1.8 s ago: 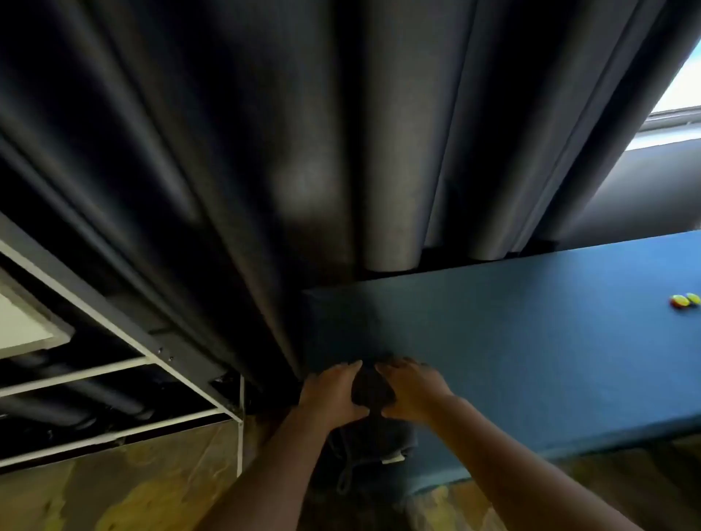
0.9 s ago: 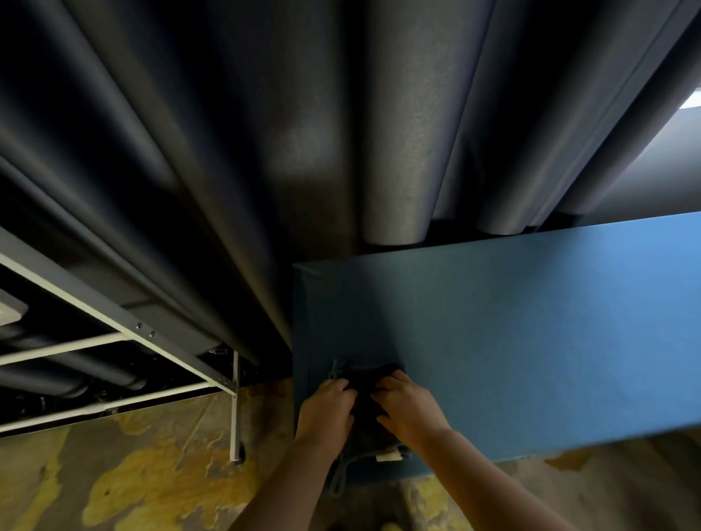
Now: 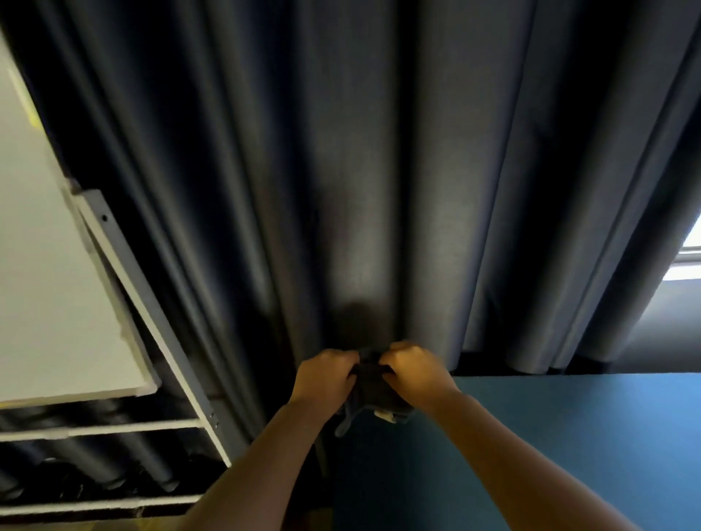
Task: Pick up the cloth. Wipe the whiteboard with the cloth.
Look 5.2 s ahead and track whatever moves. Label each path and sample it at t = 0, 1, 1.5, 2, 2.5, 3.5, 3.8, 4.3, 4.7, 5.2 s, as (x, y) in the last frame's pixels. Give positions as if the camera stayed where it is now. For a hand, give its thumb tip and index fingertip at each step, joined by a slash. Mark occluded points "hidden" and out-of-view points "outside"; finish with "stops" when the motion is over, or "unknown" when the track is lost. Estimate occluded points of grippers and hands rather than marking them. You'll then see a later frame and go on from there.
dark gray cloth: (372, 385) outside outside outside outside outside outside outside outside outside
left hand: (354, 366)/(357, 360) outside outside outside outside outside outside outside outside (14, 152)/outside
right hand: (383, 364)/(379, 362) outside outside outside outside outside outside outside outside (6, 139)/(12, 101)

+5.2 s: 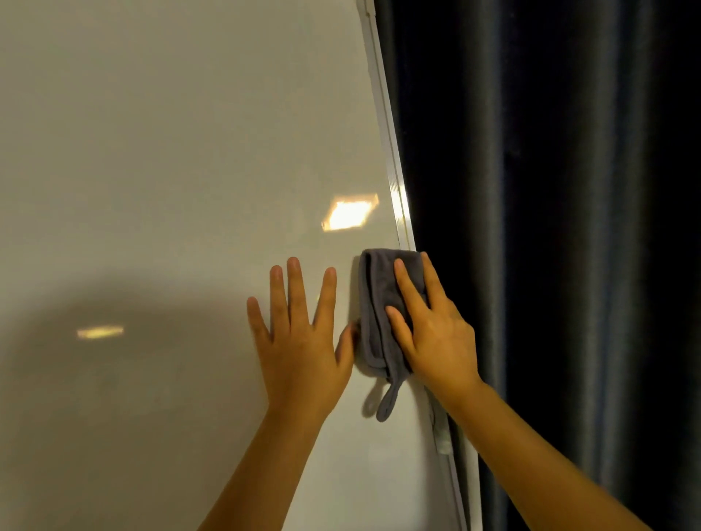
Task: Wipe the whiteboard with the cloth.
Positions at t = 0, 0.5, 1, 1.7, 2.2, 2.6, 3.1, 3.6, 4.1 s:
dark gray cloth: (392, 312) (398, 320) (415, 397) (424, 485) outside (436, 517) outside outside outside
left hand: (352, 319)/(322, 268) (358, 342)/(330, 290) (372, 365)/(340, 304) (350, 419)/(326, 355) (360, 455)/(332, 387) (374, 486)/(349, 411) outside/(356, 459) outside/(372, 511) outside/(375, 518)
right hand: (385, 304)/(401, 258) (395, 317)/(411, 266) (402, 388)/(419, 344) (412, 477)/(431, 426) outside/(444, 485) (432, 503)/(458, 458) outside outside outside

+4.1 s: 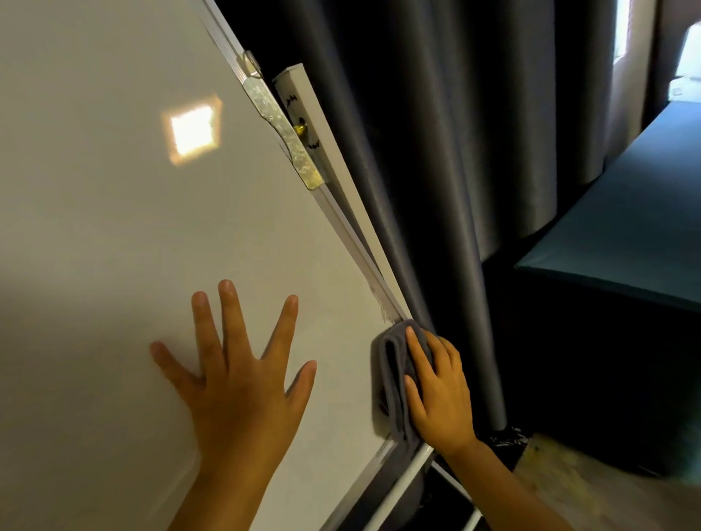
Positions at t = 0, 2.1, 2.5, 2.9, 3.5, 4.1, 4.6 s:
dark gray cloth: (407, 379) hidden hidden hidden outside outside outside

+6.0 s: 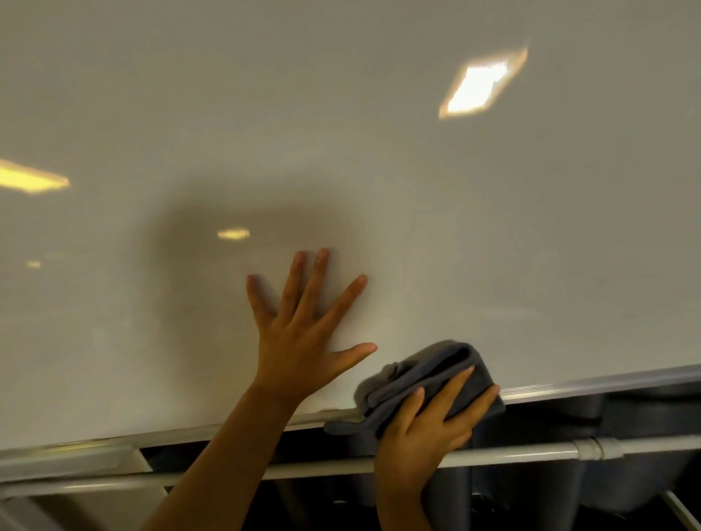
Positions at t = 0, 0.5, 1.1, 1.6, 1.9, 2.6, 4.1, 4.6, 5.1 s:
dark gray cloth: (429, 390) (401, 387) (337, 397) (246, 409) (164, 419) (161, 413) (53, 440) outside (3, 437)
left hand: (374, 337)/(356, 269) (360, 336)/(339, 267) (314, 338)/(300, 275) (209, 352)/(196, 294) (145, 365)/(127, 307) (115, 369)/(97, 310) (60, 364)/(38, 304) (10, 361)/outside (11, 361)/outside
right hand: (425, 380)/(462, 363) (397, 378)/(437, 363) (332, 393)/(373, 375) (234, 407)/(276, 387) (157, 416)/(202, 393) (148, 427)/(155, 375) (73, 458)/(18, 445) (6, 470)/outside outside

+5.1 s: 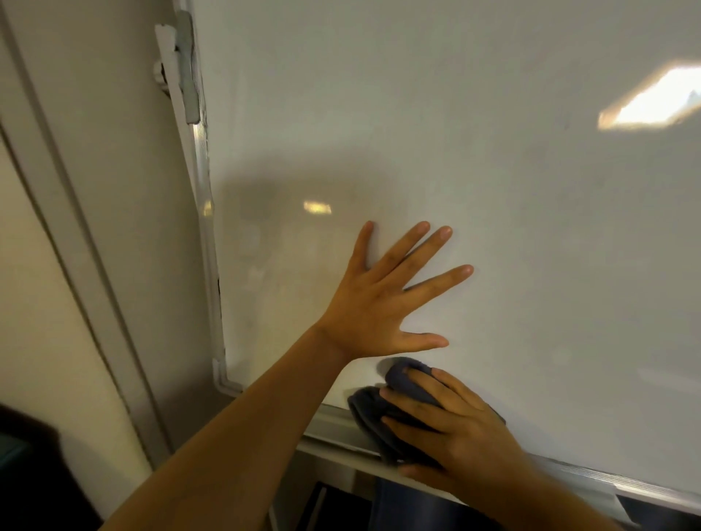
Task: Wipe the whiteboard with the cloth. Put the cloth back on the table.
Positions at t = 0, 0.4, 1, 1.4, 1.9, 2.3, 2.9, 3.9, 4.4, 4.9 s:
dark gray cloth: (410, 412) (383, 404) (374, 399) (340, 391) (362, 390) (484, 379) (573, 320) hidden hidden hidden
left hand: (452, 327)/(461, 254) (445, 323)/(453, 253) (414, 316)/(423, 249) (395, 312)/(404, 247) (400, 311)/(410, 247) (399, 314)/(409, 251) (547, 304)/(525, 253) unknown
right hand: (395, 458)/(384, 417) (345, 440)/(345, 405) (359, 432)/(348, 404) (335, 441)/(314, 403) (353, 433)/(338, 402) (495, 387)/(480, 361) (588, 293)/(592, 225) unknown

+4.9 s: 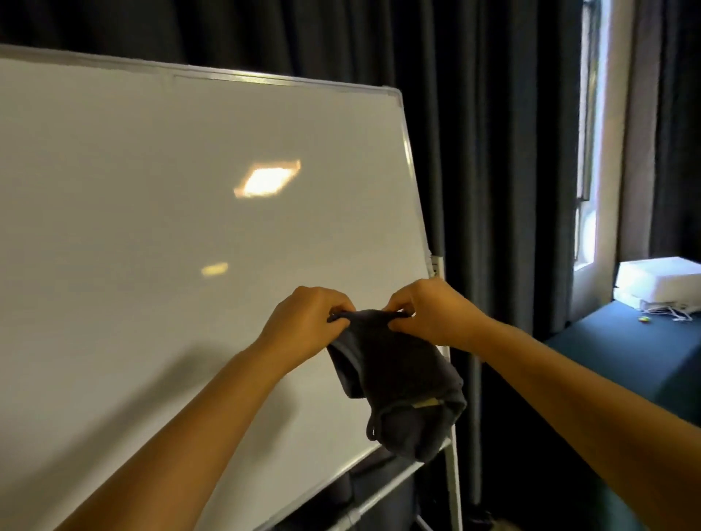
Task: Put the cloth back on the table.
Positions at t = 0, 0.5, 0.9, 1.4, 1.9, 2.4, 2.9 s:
dark gray cloth: (399, 379) (612, 363) (689, 343) (671, 303) (640, 294) (611, 321) (596, 364)
left hand: (348, 315)/(358, 314) (548, 304)/(555, 302) (629, 303)/(636, 297) (624, 275)/(632, 273) (603, 282)/(606, 278) (579, 312)/(581, 309) (568, 354)/(571, 355)
right hand: (392, 320)/(383, 318) (597, 310)/(584, 306) (681, 304)/(664, 298) (665, 275)/(655, 272) (632, 274)/(626, 276) (605, 305)/(599, 307) (589, 352)/(583, 353)

